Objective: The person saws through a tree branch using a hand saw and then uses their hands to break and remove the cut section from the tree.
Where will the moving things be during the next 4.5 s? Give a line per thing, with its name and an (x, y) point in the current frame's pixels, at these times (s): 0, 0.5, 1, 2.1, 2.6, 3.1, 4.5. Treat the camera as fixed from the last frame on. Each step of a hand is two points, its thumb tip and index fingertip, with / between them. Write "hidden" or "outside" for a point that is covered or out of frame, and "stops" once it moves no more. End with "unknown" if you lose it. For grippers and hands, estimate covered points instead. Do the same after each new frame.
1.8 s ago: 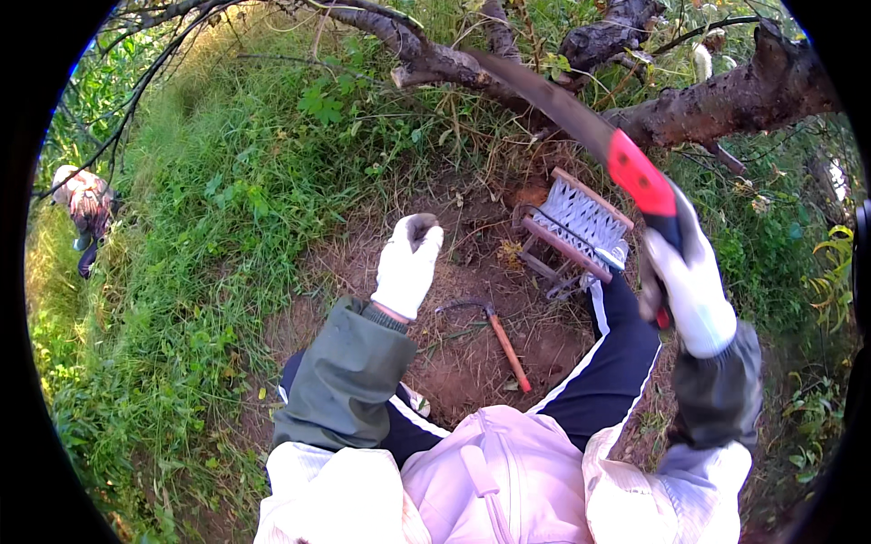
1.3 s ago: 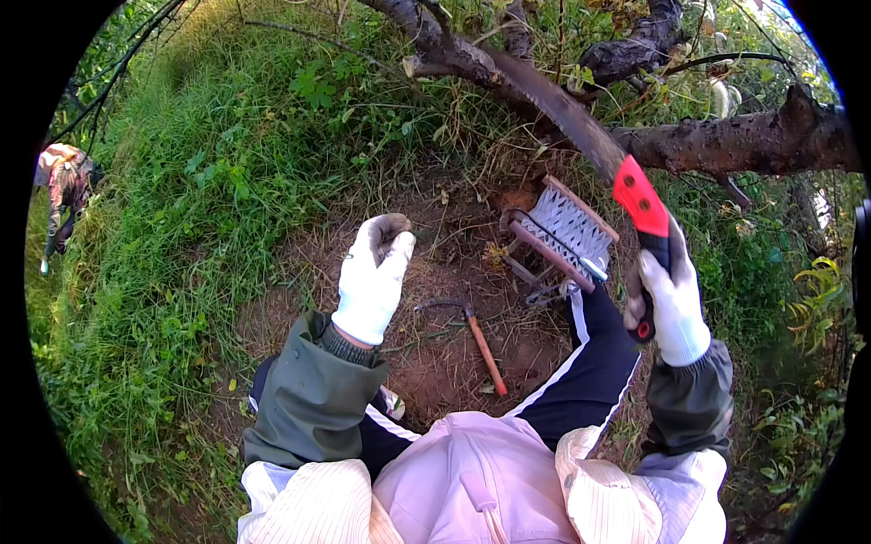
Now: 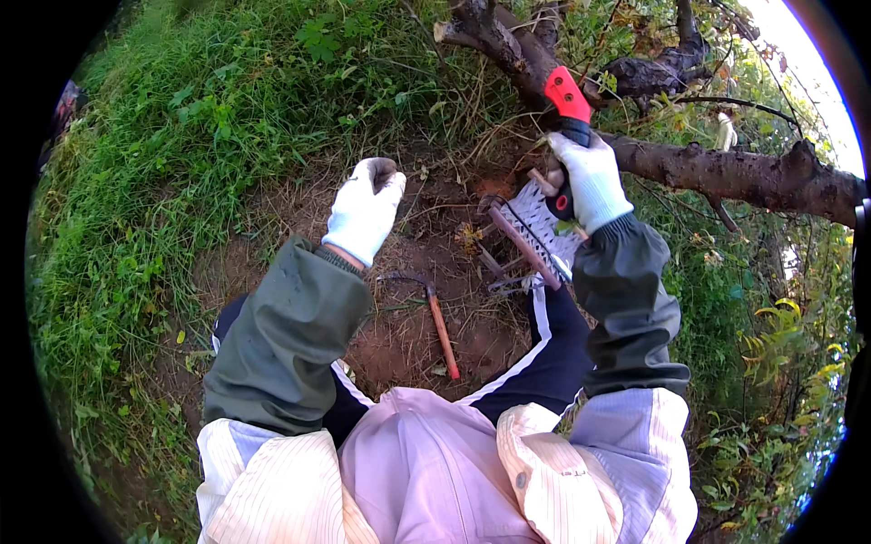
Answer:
pruning saw with red and black handle: (554, 79) (552, 69) (548, 64) (547, 78) (545, 87) (517, 230) (447, 293)
left hand: (391, 182)/(384, 171) (401, 178)/(390, 171) (416, 193)/(406, 182) (419, 189)/(407, 180) (435, 208)/(431, 198) (462, 239)/(464, 234) (454, 319)/(441, 318)
right hand: (555, 144)/(560, 149) (556, 134)/(562, 137) (550, 123)/(557, 131) (538, 140)/(542, 145) (526, 155)/(529, 160) (490, 306)/(497, 293) (436, 329)/(431, 320)

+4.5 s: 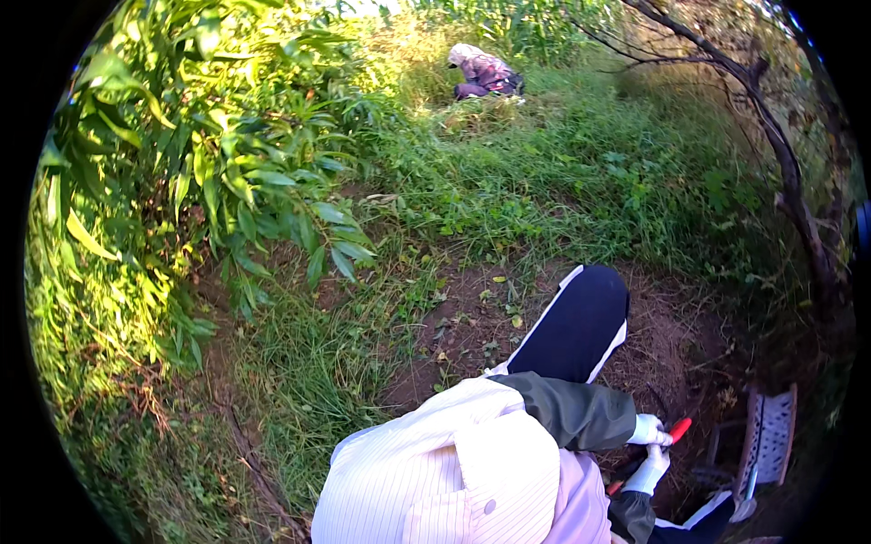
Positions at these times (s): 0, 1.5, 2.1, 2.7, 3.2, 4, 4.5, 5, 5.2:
pruning saw with red and black handle: (685, 423) (680, 402) (722, 394) (753, 348) (774, 332) (803, 291) (805, 286) (811, 274) (767, 332)
left hand: (670, 443)/(661, 441) (662, 449)/(664, 435) (670, 439)/(677, 416) (696, 408)/(704, 383) (722, 389)/(725, 363) (755, 350)/(759, 326) (759, 346)/(761, 327) (768, 346)/(769, 325) (729, 369)/(733, 351)
right hand: (653, 439)/(655, 434) (634, 437)/(648, 427) (711, 388)/(714, 379) (750, 344)/(742, 348) (764, 322)/(763, 334) (793, 283)/(789, 295) (795, 279)/(791, 291) (803, 272)/(799, 283) (769, 319)/(764, 327)

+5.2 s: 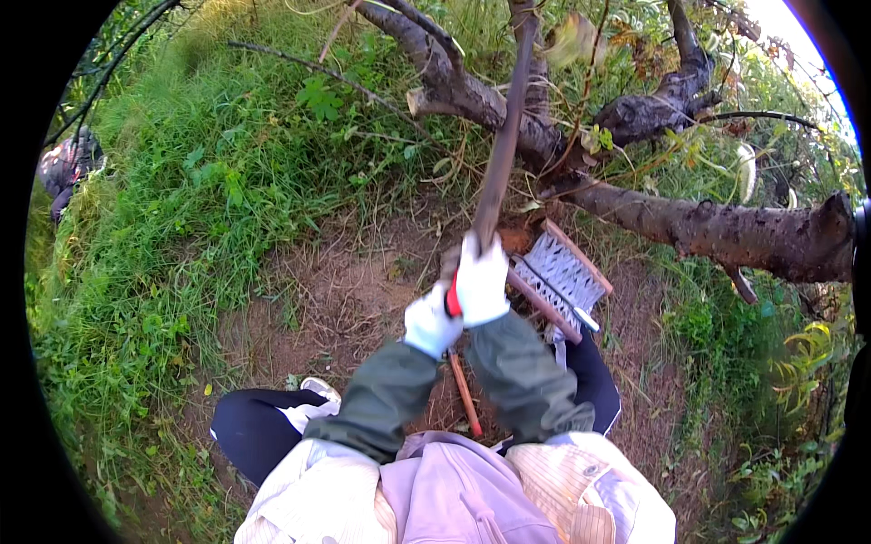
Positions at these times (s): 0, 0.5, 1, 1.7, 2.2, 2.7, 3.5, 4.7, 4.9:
pruning saw with red and black handle: (483, 233) (511, 152) (510, 148) (514, 135) (488, 216) (479, 230) (483, 186) (524, 183) (538, 262)
left hand: (467, 297)/(455, 279) (495, 261)/(477, 244) (524, 266)/(503, 247) (518, 261)/(496, 241) (481, 298)/(465, 278) (481, 306)/(464, 286) (476, 280)/(458, 261) (532, 287)/(520, 263) (544, 351)/(521, 310)
right hand: (476, 223)/(475, 231) (497, 165)/(504, 171) (502, 159)/(506, 168) (496, 155)/(492, 168) (474, 214)/(478, 215) (473, 226)/(477, 226) (472, 198)/(473, 204) (520, 214)/(545, 172) (525, 277)/(555, 226)

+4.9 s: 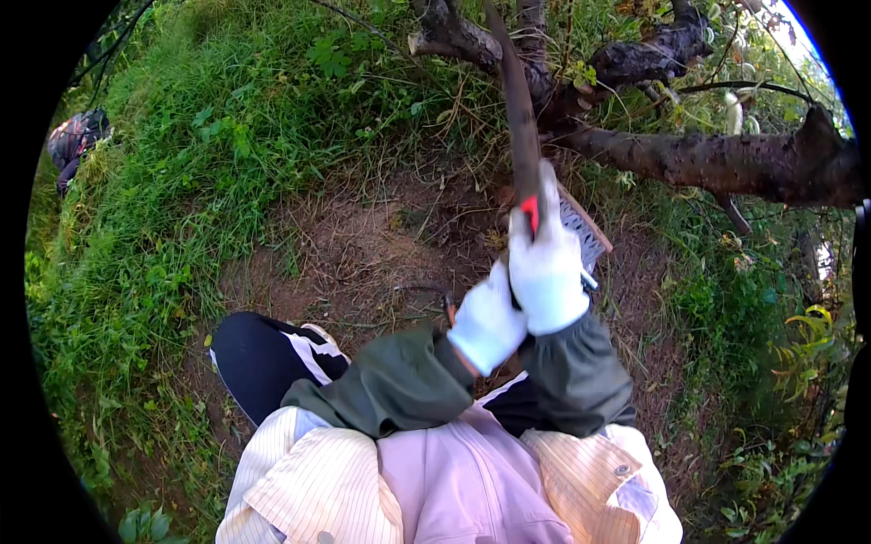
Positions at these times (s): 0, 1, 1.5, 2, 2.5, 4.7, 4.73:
pruning saw with red and black handle: (528, 194) (519, 233) (523, 194) (526, 216) (527, 229) (508, 110) (519, 114)
left hand: (534, 287)/(511, 244) (524, 310)/(504, 268) (530, 286)/(504, 245) (536, 301)/(508, 263) (534, 313)/(508, 277) (529, 240)/(498, 193) (525, 248)/(499, 199)
right hand: (514, 207)/(545, 158) (508, 218)/(542, 174) (512, 206)/(543, 158) (518, 217)/(549, 167) (513, 222)/(542, 175) (501, 171)/(508, 142) (503, 185)/(501, 159)

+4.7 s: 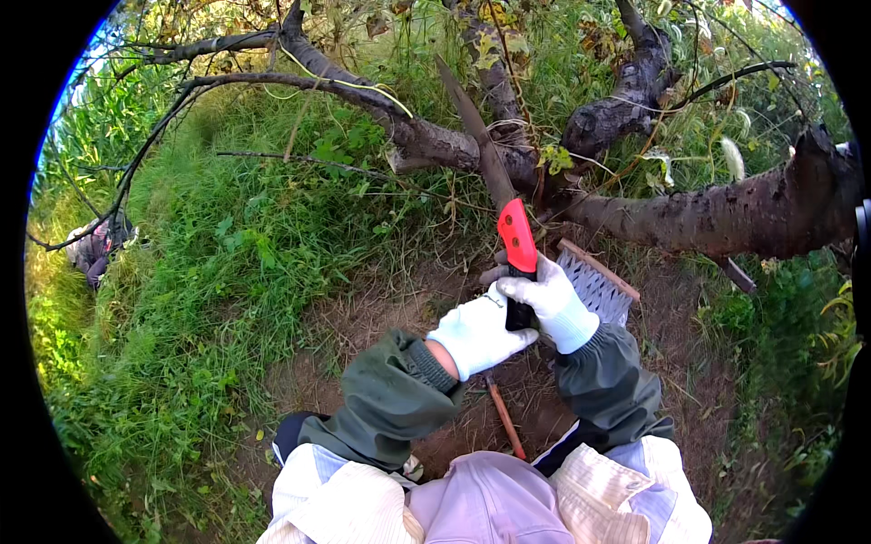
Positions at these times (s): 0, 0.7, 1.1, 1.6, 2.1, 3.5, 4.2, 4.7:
pruning saw with red and black handle: (508, 204) (518, 332) (504, 404) (520, 405) (507, 360) (496, 264) (520, 199) (513, 154)
left hand: (538, 334)/(507, 289) (372, 221)/(381, 178) (311, 91)/(294, 79) (291, 94)/(274, 84) (323, 96)/(304, 85) (365, 94)/(351, 81) (358, 87)/(342, 81) (368, 77)/(360, 79)
right hand: (505, 282)/(501, 253) (510, 392)/(529, 355) (504, 447)/(522, 414) (522, 453)/(540, 410) (500, 418)/(525, 378) (468, 313)/(475, 316) (533, 278)/(558, 226) (528, 209)/(543, 172)

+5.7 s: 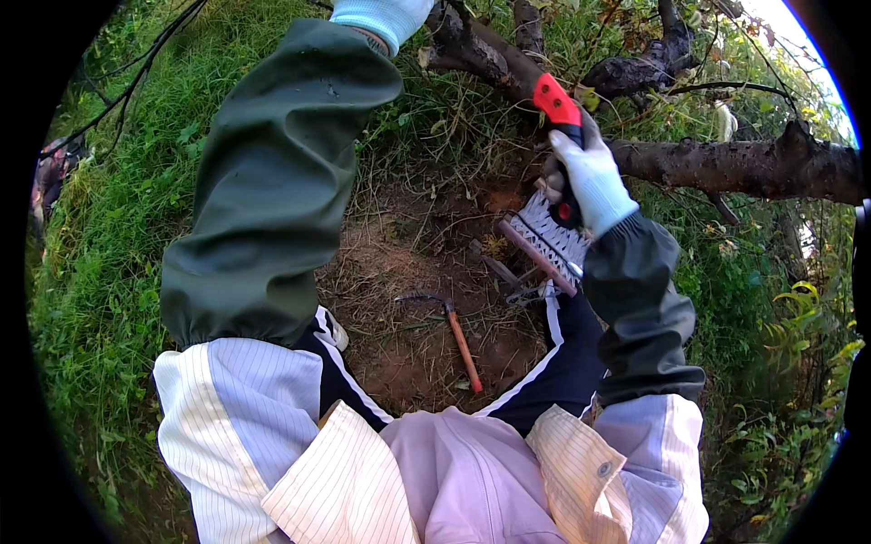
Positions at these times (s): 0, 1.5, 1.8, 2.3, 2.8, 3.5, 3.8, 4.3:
pruning saw with red and black handle: (543, 86) (579, 139) (525, 73) (522, 73) (536, 75) (583, 161) (535, 108) (548, 167)
left hand: outside outside outside outside outside outside outside (540, 414)/(594, 344)
right hand: (553, 135)/(568, 113) (597, 207)/(610, 169) (532, 115)/(541, 98) (526, 117)/(535, 105) (546, 116)/(553, 108) (599, 232)/(604, 206) (540, 167)/(544, 152) (543, 239)/(555, 211)

